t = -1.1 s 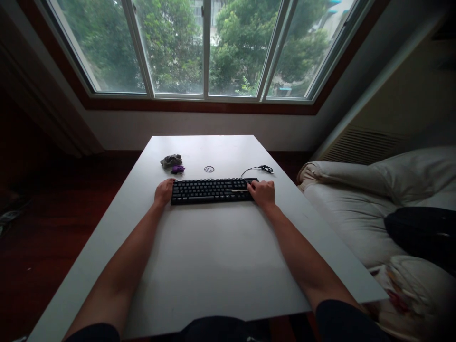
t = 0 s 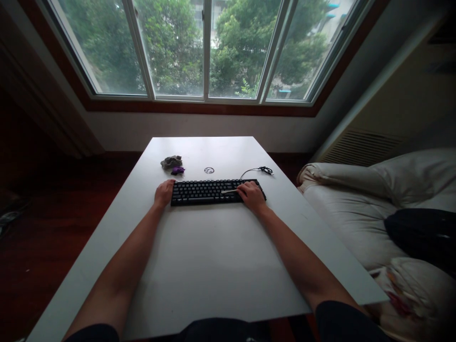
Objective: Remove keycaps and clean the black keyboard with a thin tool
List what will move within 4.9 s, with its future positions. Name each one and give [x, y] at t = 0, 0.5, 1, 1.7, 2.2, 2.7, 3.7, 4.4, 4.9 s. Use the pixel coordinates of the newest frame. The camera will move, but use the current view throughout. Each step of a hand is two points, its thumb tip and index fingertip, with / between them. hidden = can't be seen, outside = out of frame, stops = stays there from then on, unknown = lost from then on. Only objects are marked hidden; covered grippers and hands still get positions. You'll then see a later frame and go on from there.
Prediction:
thin pale cleaning brush: [234, 191] [236, 190] [234, 190] [229, 191] [221, 192] stops
right hand: [239, 190]/[238, 190] [241, 191]/[236, 188] [242, 190]/[234, 188] [233, 196]/[229, 191] [228, 201]/[222, 192] [227, 203]/[222, 193] [228, 201]/[223, 192] [228, 201]/[224, 193] [232, 196]/[224, 192]

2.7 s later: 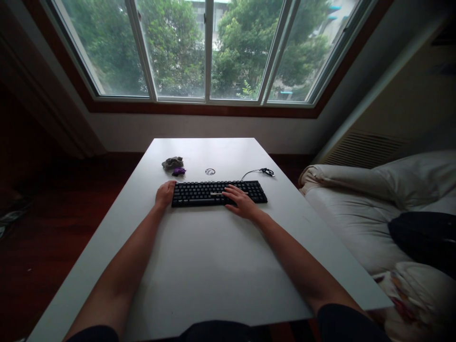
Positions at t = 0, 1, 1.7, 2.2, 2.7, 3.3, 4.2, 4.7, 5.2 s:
right hand: [228, 205]/[222, 194] [229, 202]/[224, 194] [229, 203]/[225, 194] [233, 197]/[225, 193] [232, 197]/[224, 195] [234, 195]/[227, 194] [228, 202]/[223, 195] [230, 199]/[223, 194] [234, 196]/[226, 196]

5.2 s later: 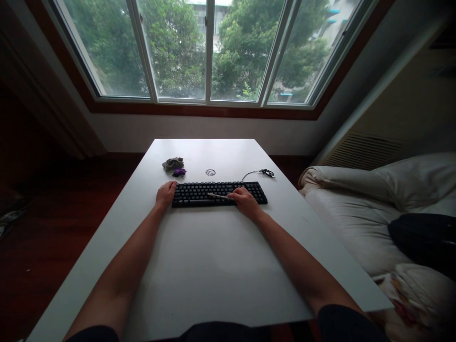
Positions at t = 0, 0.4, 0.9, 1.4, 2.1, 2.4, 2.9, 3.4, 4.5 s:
right hand: [235, 197]/[227, 197] [231, 200]/[226, 199] [233, 198]/[225, 195] [228, 202]/[222, 199] [227, 202]/[222, 200] [229, 200]/[224, 198] [228, 202]/[222, 199] [228, 201]/[223, 199] [234, 196]/[226, 194]

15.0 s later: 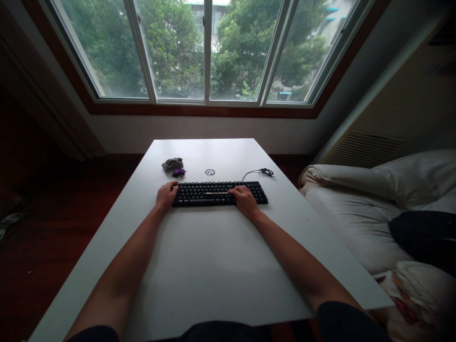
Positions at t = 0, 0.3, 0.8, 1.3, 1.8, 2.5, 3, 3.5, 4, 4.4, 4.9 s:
thin pale cleaning brush: [220, 193] [220, 193] [220, 193] [220, 193] [221, 192] [220, 193] [222, 192] [222, 193] [227, 199] [225, 192] [225, 192]

